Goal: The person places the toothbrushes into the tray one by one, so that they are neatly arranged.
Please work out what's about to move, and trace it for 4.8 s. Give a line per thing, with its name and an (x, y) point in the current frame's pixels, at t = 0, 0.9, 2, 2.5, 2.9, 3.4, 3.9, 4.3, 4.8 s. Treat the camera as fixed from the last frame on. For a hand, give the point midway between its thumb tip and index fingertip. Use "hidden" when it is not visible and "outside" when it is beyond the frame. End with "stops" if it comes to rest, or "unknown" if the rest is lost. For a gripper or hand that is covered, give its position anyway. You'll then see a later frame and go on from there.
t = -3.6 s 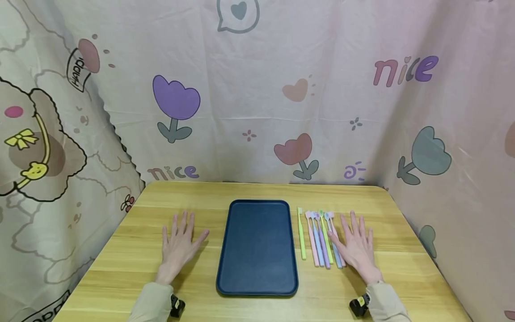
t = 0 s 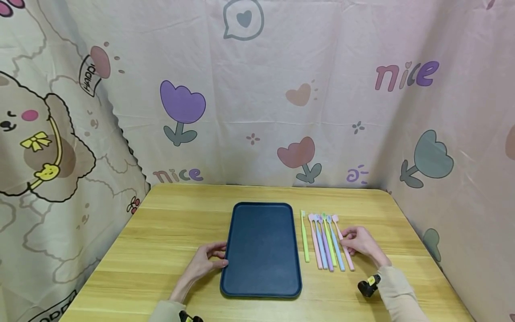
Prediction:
pink toothbrush: (344, 243) (345, 241) (313, 232) (287, 234) (273, 236) (256, 239) (246, 240) (243, 240) (241, 241)
right hand: (338, 243) (340, 242) (306, 233) (280, 234) (265, 236) (249, 240) (239, 241) (236, 241) (234, 243)

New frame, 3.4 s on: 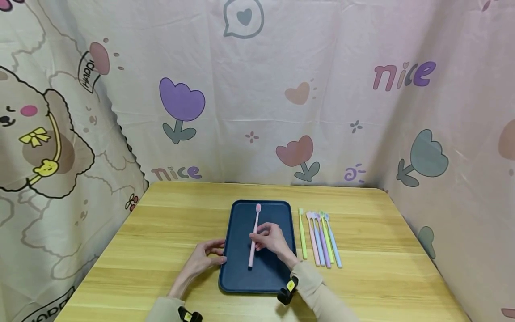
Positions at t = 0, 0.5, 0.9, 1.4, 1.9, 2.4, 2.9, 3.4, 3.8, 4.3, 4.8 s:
pink toothbrush: (254, 236) (245, 237) (242, 238) (240, 239) stops
right hand: (247, 237) (238, 238) (235, 238) (233, 240) (233, 241) (232, 245) (230, 243) (230, 243) (230, 243) (230, 243) (272, 236)

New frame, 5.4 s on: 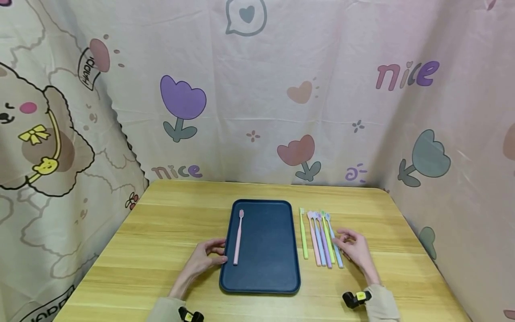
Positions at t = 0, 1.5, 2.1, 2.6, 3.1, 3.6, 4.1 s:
light blue toothbrush: (334, 241) (337, 241) (338, 240) (339, 239) (333, 237) (317, 235) (296, 233)
right hand: (331, 238) (334, 242) (335, 242) (334, 241) (328, 240) (313, 237) (290, 235)

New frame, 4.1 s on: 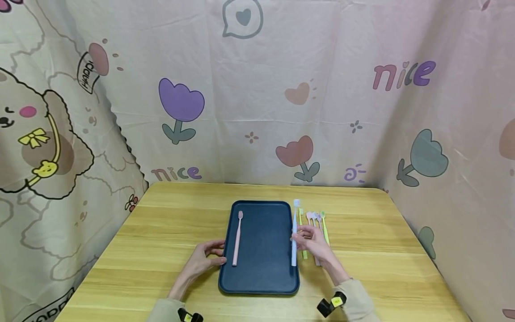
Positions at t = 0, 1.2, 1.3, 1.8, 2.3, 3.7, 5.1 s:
light blue toothbrush: (295, 233) (259, 237) (256, 238) (250, 239) stops
right hand: (289, 236) (250, 240) (249, 241) (243, 242) (240, 243) stops

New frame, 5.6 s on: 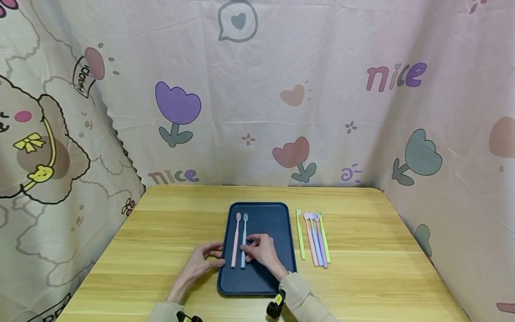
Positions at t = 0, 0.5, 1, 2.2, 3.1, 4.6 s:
right hand: (237, 244) (263, 238) (320, 231) (323, 237) stops

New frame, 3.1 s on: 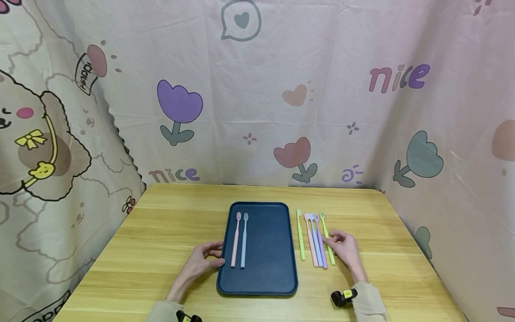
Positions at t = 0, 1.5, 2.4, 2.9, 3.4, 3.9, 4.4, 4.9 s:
lime green toothbrush: (327, 240) (330, 238) (326, 237) (314, 236) (296, 238) (281, 238) (270, 239) (260, 241)
right hand: (323, 240) (326, 241) (321, 237) (307, 239) (289, 240) (273, 241) (261, 242) (253, 243)

